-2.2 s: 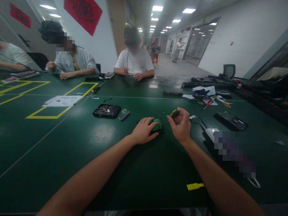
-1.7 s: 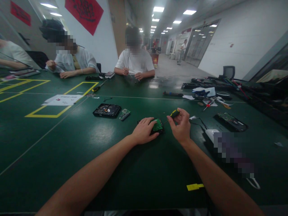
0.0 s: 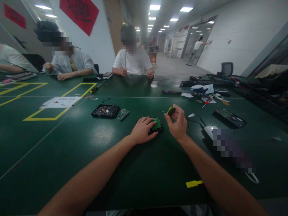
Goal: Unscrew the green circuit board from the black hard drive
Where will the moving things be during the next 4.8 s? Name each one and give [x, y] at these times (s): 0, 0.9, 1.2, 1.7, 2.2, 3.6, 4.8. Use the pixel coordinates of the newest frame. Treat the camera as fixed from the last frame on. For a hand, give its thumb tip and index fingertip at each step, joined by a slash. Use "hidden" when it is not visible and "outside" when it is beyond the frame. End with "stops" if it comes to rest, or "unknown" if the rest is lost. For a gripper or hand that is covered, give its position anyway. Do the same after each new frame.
yellow and black screwdriver: [170, 113] [168, 111] [167, 111] [167, 112] [166, 113] [165, 110] [164, 115]
right hand: [166, 115]/[173, 105] [165, 113]/[168, 103] [165, 111]/[168, 104] [165, 113]/[167, 106] [166, 112]/[165, 106] [161, 107]/[161, 108] [161, 106]/[163, 112]

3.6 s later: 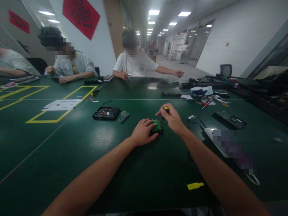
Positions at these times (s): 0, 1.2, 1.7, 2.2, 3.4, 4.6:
right hand: [161, 109]/[162, 110] [162, 108]/[163, 114] [163, 105]/[162, 112] [168, 103]/[165, 115] [169, 104]/[166, 113] [161, 109]/[162, 113]

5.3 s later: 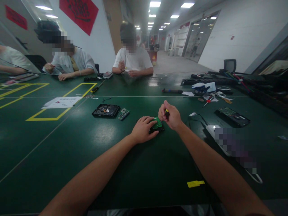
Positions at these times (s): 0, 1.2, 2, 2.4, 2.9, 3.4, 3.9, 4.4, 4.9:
right hand: [164, 102]/[163, 114] [169, 100]/[168, 104] [166, 100]/[164, 110] [161, 101]/[165, 106] [164, 99]/[161, 111] [161, 101]/[164, 107] [170, 97]/[162, 108] [163, 100]/[165, 106] [169, 98]/[163, 106]

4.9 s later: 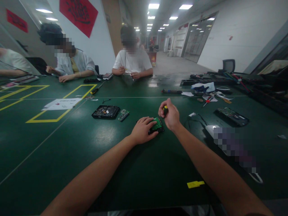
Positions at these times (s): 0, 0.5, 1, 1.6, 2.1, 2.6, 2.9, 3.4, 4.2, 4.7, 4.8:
right hand: [168, 98]/[162, 107] [161, 102]/[161, 106] [164, 101]/[164, 105] [166, 99]/[163, 103] [163, 99]/[159, 103] [162, 101]/[163, 107] [165, 99]/[160, 107] [165, 100]/[163, 105] [167, 99]/[160, 108] [161, 102]/[159, 106] [163, 100]/[158, 104]

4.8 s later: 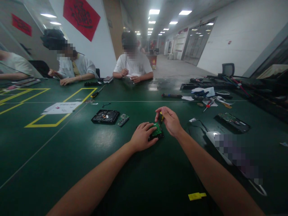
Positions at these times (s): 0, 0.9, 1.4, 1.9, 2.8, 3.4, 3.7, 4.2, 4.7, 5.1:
yellow and black screwdriver: [162, 118] [161, 116] [162, 121] [167, 121] [164, 121] [162, 119] [164, 119] stops
right hand: [163, 107]/[158, 111] [155, 113]/[158, 113] [163, 116]/[162, 113] [163, 123]/[166, 115] [163, 124]/[164, 113] [163, 123]/[163, 112] [164, 122]/[164, 111] [163, 122]/[165, 112] stops

